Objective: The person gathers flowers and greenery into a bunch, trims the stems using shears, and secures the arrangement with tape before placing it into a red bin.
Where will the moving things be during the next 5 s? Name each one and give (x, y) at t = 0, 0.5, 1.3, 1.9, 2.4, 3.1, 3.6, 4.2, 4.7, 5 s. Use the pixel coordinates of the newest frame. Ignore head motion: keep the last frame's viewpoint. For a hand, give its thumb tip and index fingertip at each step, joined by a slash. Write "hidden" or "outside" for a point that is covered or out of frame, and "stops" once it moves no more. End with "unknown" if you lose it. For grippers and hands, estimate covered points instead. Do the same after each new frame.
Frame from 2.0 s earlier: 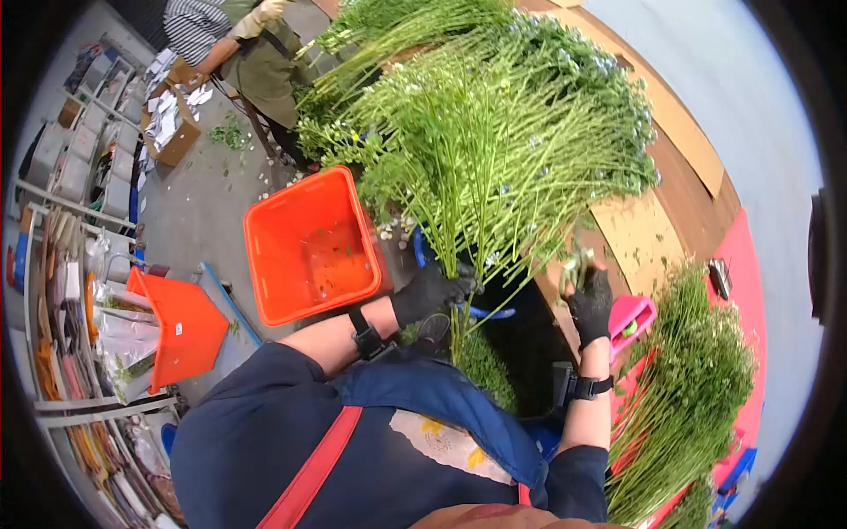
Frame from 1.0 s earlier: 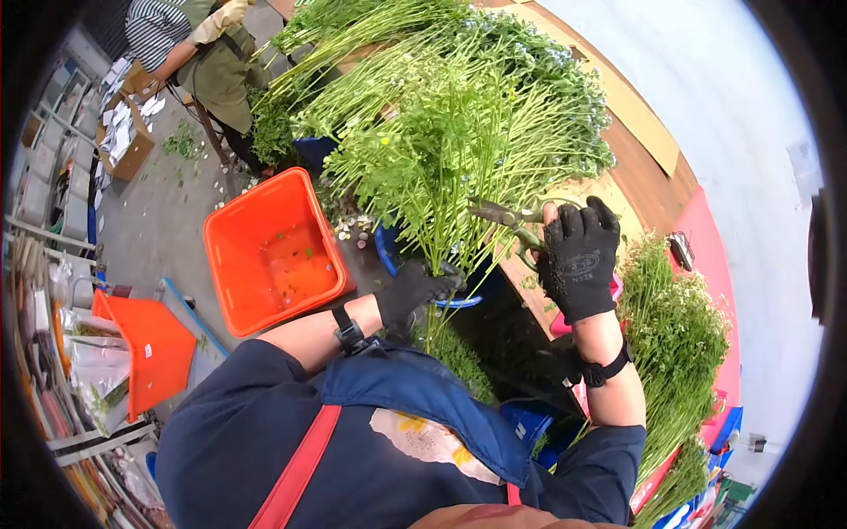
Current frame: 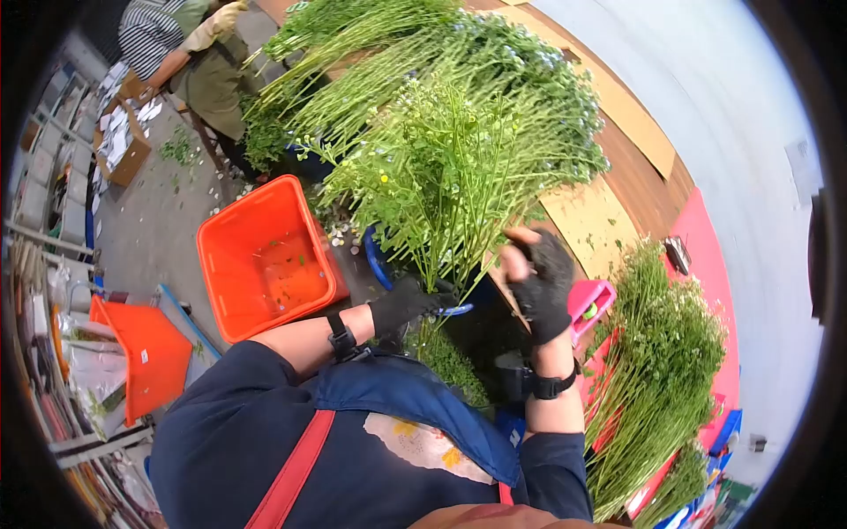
bunch of flowers and greenery: (430, 205) (439, 207) (572, 309) (578, 319) (568, 321) (559, 317) (565, 330) (545, 324) (569, 336) (564, 340)
white flower stems: hidden hidden hidden (660, 420) (727, 434) (650, 443) (638, 411) (595, 350) stops
left hand: (452, 303)/(453, 293) (474, 288)/(481, 287) (564, 359)/(571, 357) (572, 373)/(575, 373) (566, 377)/(572, 378) (556, 373)/(564, 374) (560, 385)/(566, 386) (547, 376)/(553, 375) (568, 385)/(571, 382) (562, 389)/(565, 387)
right hand: (502, 248)/(510, 237) (507, 344)/(528, 328) (599, 424)/(600, 427) (643, 459)/(638, 459) (668, 506)/(673, 492) (583, 524)/(584, 508) (575, 474)/(586, 462) (626, 418)/(629, 424) (676, 442)/(672, 443) (677, 437)/(679, 443)

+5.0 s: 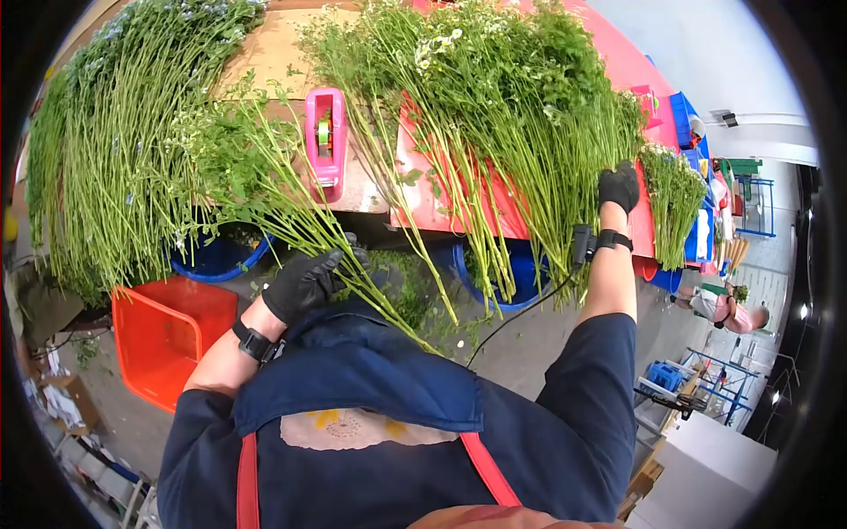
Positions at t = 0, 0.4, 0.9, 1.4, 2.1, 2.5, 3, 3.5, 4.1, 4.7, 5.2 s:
bunch of flowers and greenery: (285, 205) (290, 203) (297, 210) (294, 208) (272, 214) (205, 189) (232, 216) (235, 247) (247, 250) (223, 255) (210, 235)
white flower stems: (377, 159) (377, 159) (377, 159) (377, 159) (377, 159) (377, 159) (377, 159) (377, 159) (376, 155) (328, 187) (297, 181)
white flower stems: hidden hidden hidden (530, 124) (452, 172) (349, 241) (310, 165) hidden hidden hidden hidden
left hand: (335, 251)/(351, 239) (339, 246)/(355, 234) (342, 252)/(359, 241) (345, 257)/(364, 245) (318, 263)/(338, 250) (291, 275)/(307, 265) (281, 285)/(295, 278) (283, 306)/(297, 276) (307, 284)/(325, 277) (280, 300)/(300, 282) (255, 311)/(281, 275)
right hand: (609, 165)/(619, 168) (511, 205)/(518, 203) (540, 195)/(556, 184) (539, 193)/(544, 193) (509, 292)/(487, 298) (455, 394)/(440, 377) (337, 317)/(335, 294) (334, 303)/(343, 275) (387, 248)/(401, 229) (364, 299)/(366, 290) (309, 316)/(315, 303)

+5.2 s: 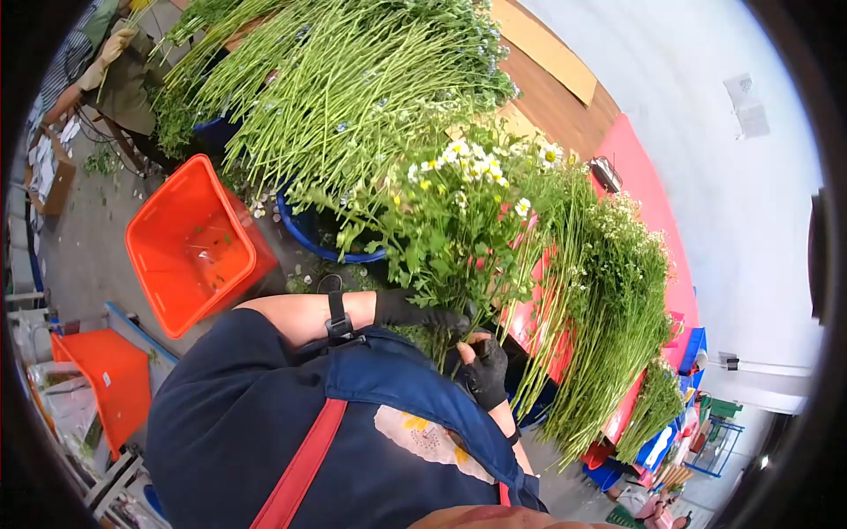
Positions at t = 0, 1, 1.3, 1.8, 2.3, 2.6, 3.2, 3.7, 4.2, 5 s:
bunch of flowers and greenery: (457, 245) (435, 273) (403, 225) (348, 182) (293, 174) (247, 161) (211, 164) (213, 157) (292, 146) (307, 137)
blue flower stem: hidden hidden hidden hidden hidden hidden hidden (434, 61) (466, 128) (324, 145)
left hand: (463, 321)/(482, 310) (407, 280)/(425, 268) (400, 273)/(415, 256) (382, 225)/(393, 211) (327, 185)/(350, 193) (283, 178)/(307, 186) (244, 179)/(264, 184) (251, 178)/(265, 185) (327, 177)/(345, 189) (347, 190)/(361, 204)
right hand: (461, 345)/(469, 340) (446, 344)/(451, 329) (428, 321)/(439, 304) (406, 322)/(411, 300) (385, 296)/(384, 291) (405, 146)/(403, 158) (377, 80)/(402, 89) (429, 112)/(426, 120) (460, 183)/(454, 184) (377, 214)/(379, 200)

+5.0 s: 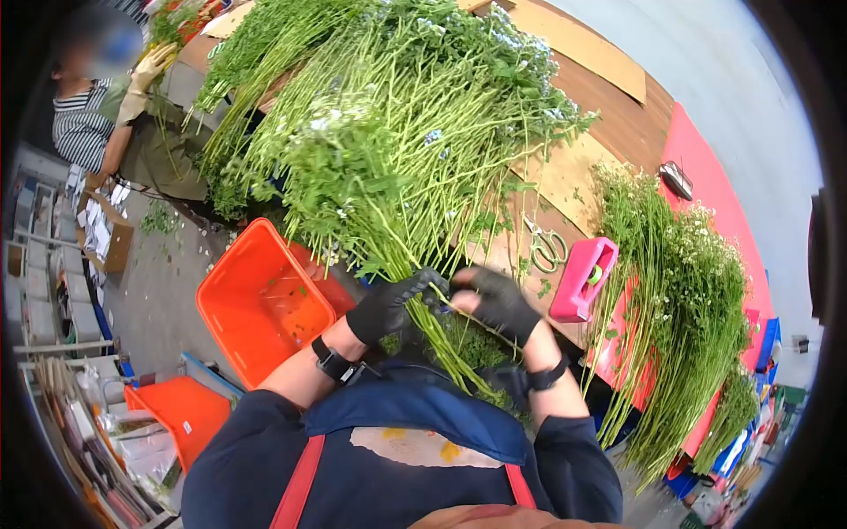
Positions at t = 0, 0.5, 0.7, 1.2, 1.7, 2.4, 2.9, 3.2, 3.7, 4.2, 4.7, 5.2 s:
bunch of flowers and greenery: (371, 225) (338, 233) (332, 236) (299, 243) (320, 249) (361, 231) (350, 241) (360, 239) (373, 240) (367, 241) (370, 234) (389, 228)
blue flower sprigs: (536, 179) (555, 159) (539, 137) (523, 83) (697, 88) (394, 213) (432, 237) (408, 221) (387, 226) (377, 231) (385, 213) (433, 212)
left hand: (424, 280)/(441, 289) (392, 276)/(405, 284) (384, 273)/(398, 284) (357, 285)/(370, 292) (373, 286)/(392, 297) (423, 313)/(437, 284) (402, 297)/(434, 297) (408, 304)/(429, 294) (420, 312)/(427, 287) (419, 320)/(432, 313) (418, 310)/(426, 288) (432, 301)/(443, 285)
right hand: (459, 297)/(459, 280) (545, 182)/(543, 188) (521, 144)/(524, 168) (509, 88)/(502, 91) (672, 94)/(648, 86) (455, 272)/(462, 266) (458, 290)/(451, 290) (438, 272)/(438, 275) (426, 283)/(428, 275) (406, 291)/(419, 288) (423, 282)/(428, 271) (431, 275)/(441, 266)

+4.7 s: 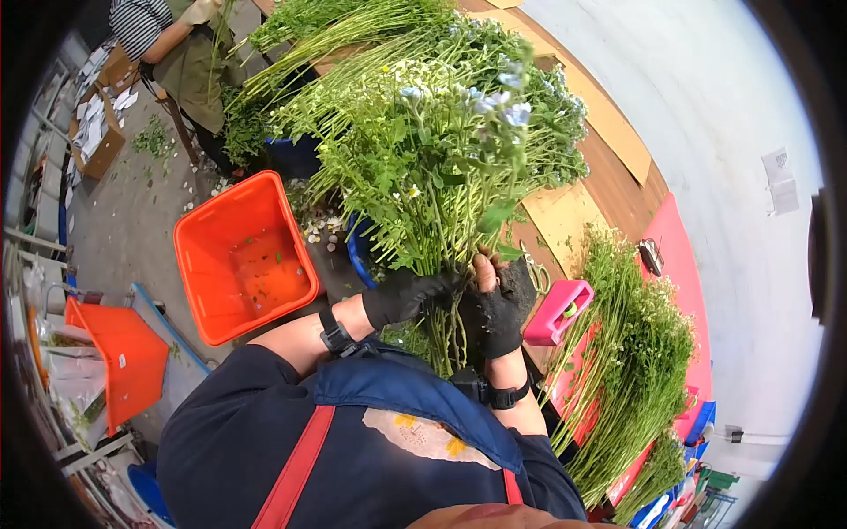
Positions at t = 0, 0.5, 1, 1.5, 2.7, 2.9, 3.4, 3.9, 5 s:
bunch of flowers and greenery: (423, 212) (435, 213) (437, 209) (434, 217) (460, 241) (484, 257) (516, 305) (510, 303) (526, 272)
blue flower sprigs: (492, 192) (532, 202) (523, 203) (519, 206) hidden hidden hidden hidden hidden
strip of clear tape: hidden hidden hidden hidden hidden hidden hidden (556, 334) (567, 397)
left hand: (446, 289)/(456, 272) (455, 286)/(464, 276) (461, 279)/(469, 270) (459, 286)/(468, 279) (499, 287)/(506, 281) (517, 316)/(518, 289) (539, 370)/(563, 356) (522, 366)/(528, 353) (511, 306)/(525, 306)
right hand: (476, 260)/(479, 253) (489, 254)/(496, 250) (484, 262)/(489, 255) (480, 262)/(485, 264) (477, 350)/(493, 324) (508, 359)/(526, 336) (528, 385)/(539, 364) (563, 336)/(563, 340) (566, 418)/(560, 419)

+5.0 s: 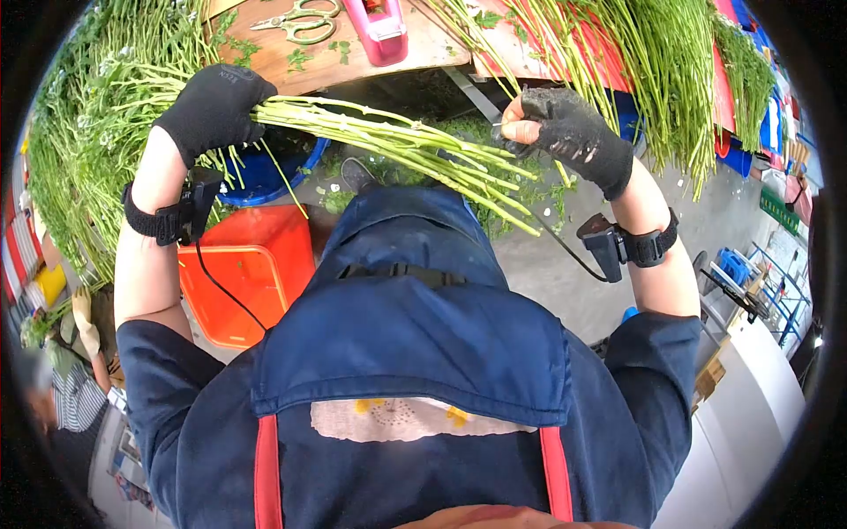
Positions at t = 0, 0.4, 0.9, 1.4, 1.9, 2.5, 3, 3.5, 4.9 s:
bunch of flowers and greenery: (199, 106) (206, 101) (259, 124) (293, 127) (288, 129) (270, 102) (261, 132) (270, 153) (280, 166)
strip of clear tape: (474, 95) (504, 91) (473, 88) (378, 92) (388, 80) (384, 83) (407, 121) (405, 136) (391, 111)
left hand: (251, 127)/(267, 97) (239, 123)/(248, 99) (348, 153)/(339, 139) (380, 146)/(368, 133) (399, 145)/(380, 132) (386, 92)/(362, 80) (390, 148)/(367, 127) (405, 166)/(359, 149) (406, 164)/(367, 177)
right hand: (508, 131)/(509, 134) (536, 120)/(535, 118) (505, 134)/(494, 135) (392, 150)/(389, 154) (379, 95)/(395, 64) (388, 96)/(393, 89) (443, 132)/(411, 140) (474, 202)/(454, 193) (449, 208)/(444, 196)

